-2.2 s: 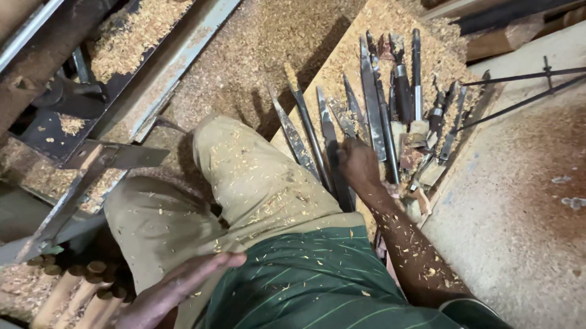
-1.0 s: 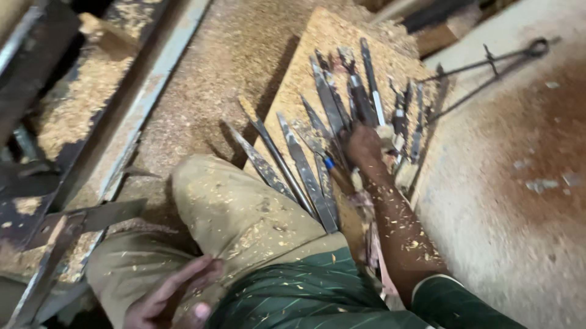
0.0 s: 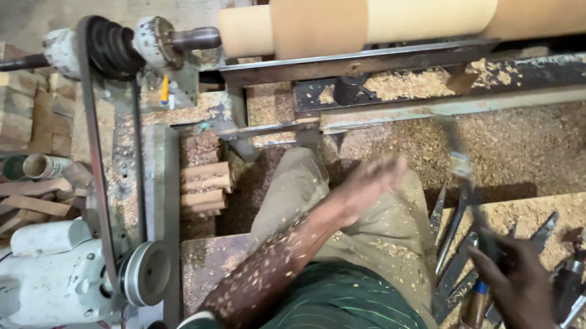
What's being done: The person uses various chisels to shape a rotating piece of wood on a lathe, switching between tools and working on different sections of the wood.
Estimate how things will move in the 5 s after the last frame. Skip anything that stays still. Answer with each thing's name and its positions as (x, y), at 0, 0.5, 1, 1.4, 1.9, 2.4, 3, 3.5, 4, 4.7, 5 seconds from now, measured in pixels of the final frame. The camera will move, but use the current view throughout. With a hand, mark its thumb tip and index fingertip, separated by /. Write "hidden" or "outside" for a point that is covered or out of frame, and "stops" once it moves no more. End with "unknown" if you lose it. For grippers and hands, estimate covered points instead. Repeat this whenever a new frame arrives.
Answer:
long gouge with round black metal handle: (481, 219) (313, 180) (288, 173) (287, 172) (285, 171) (416, 223) (522, 272) (499, 267) stops
long flat chisel pointed at both ends: (436, 219) (436, 219) (436, 219) (436, 219) (436, 219) (436, 219) (436, 219) (429, 237) (430, 187) (311, 178) (295, 171)
left hand: (399, 164)/(402, 164) (278, 72)/(298, 72) (273, 58)/(288, 70) (271, 57)/(288, 71) (270, 58)/(286, 70) (304, 133)/(317, 135) (328, 181)/(336, 185) (352, 199)/(369, 186) (429, 140)/(428, 159) (283, 79)/(296, 76) (283, 71)/(288, 69)
right hand: (474, 256)/(490, 242) (311, 193)/(318, 158) (271, 181)/(288, 150) (269, 180)/(287, 150) (266, 180)/(286, 150) (412, 251)/(427, 222) (495, 292)/(521, 291) (414, 235)/(425, 239) (423, 202)/(440, 183) (302, 199)/(316, 159) (279, 193)/(294, 152)

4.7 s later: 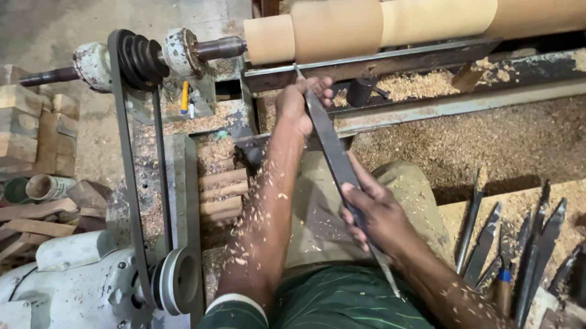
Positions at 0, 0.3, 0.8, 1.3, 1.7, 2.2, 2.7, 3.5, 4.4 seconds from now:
long flat chisel pointed at both ends: (342, 174) (323, 168) (321, 168) (320, 169) (319, 171) (314, 169) (313, 169) stops
left hand: (304, 80)/(317, 77) (303, 73)/(307, 71) (299, 64)/(309, 74) (301, 75)/(309, 72) (300, 69)/(310, 72) (297, 61)/(309, 76) (298, 60)/(307, 71) stops
right hand: (345, 190)/(351, 153) (320, 186)/(329, 146) (314, 181)/(326, 144) (312, 180)/(326, 145) (310, 181)/(325, 147) (306, 182)/(324, 149) (305, 182)/(323, 149) (306, 179)/(323, 148) (303, 178)/(319, 145)

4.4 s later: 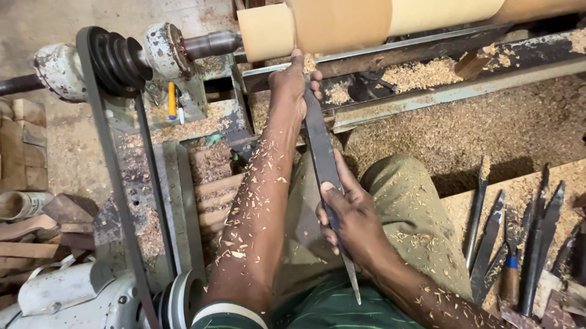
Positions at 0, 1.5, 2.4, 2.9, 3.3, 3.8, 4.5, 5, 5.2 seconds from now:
long flat chisel pointed at both ends: (326, 170) (440, 233) (465, 206) (362, 182) (332, 176) (323, 173) (322, 173) (324, 168) (395, 191)
left hand: (298, 50)/(305, 63) (350, 146)/(352, 145) (404, 145)/(400, 157) (304, 72)/(322, 77) (301, 67)/(310, 71) (295, 57)/(308, 71) (295, 57)/(307, 71) (295, 55)/(307, 68) (326, 90)/(343, 99)
right hand: (324, 190)/(336, 149) (443, 259)/(440, 274) (485, 235)/(478, 256) (377, 210)/(373, 170) (334, 196)/(338, 157) (321, 189)/(329, 152) (318, 188)/(328, 152) (327, 191)/(334, 154) (411, 213)/(408, 192)

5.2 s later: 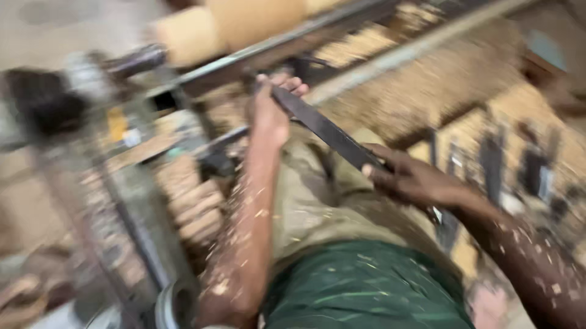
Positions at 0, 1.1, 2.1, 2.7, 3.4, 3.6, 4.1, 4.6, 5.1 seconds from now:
long flat chisel pointed at both ends: (353, 153) (415, 199) (438, 172) (271, 159) (246, 171) (245, 171) (247, 171) (242, 171) (237, 174)
left hand: (267, 75)/(286, 80) (331, 165)/(332, 167) (373, 142)/(364, 146) (195, 73)/(213, 73) (186, 65)/(209, 78) stops
right hand: (367, 168)/(363, 150) (422, 221)/(418, 219) (444, 183)/(446, 200) (275, 174)/(270, 140) (233, 188)/(243, 152) (231, 187)/(242, 152) (231, 187)/(241, 152) (227, 187)/(237, 153) (217, 191)/(230, 157)

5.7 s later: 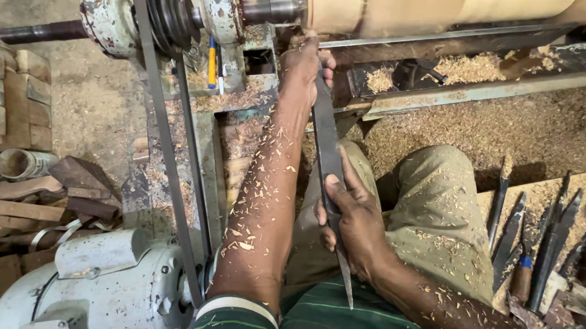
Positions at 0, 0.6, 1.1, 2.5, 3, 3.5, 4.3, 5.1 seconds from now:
long flat chisel pointed at both ends: (330, 166) (330, 164) (330, 165) (333, 161) (334, 160) (333, 159) (333, 161) (489, 208)
left hand: (313, 33)/(327, 51) (313, 32)/(326, 51) (312, 32)/(323, 50) (311, 29)/(318, 42) (311, 29)/(316, 43) (309, 27)/(317, 40) (309, 27)/(316, 42) (367, 128)/(366, 126)
right hand: (329, 180)/(339, 147) (330, 179)/(341, 146) (330, 178)/(338, 145) (334, 174)/(344, 144) (335, 173)/(345, 141) (335, 172)/(341, 138) (334, 170)/(340, 137) (498, 217)/(493, 231)

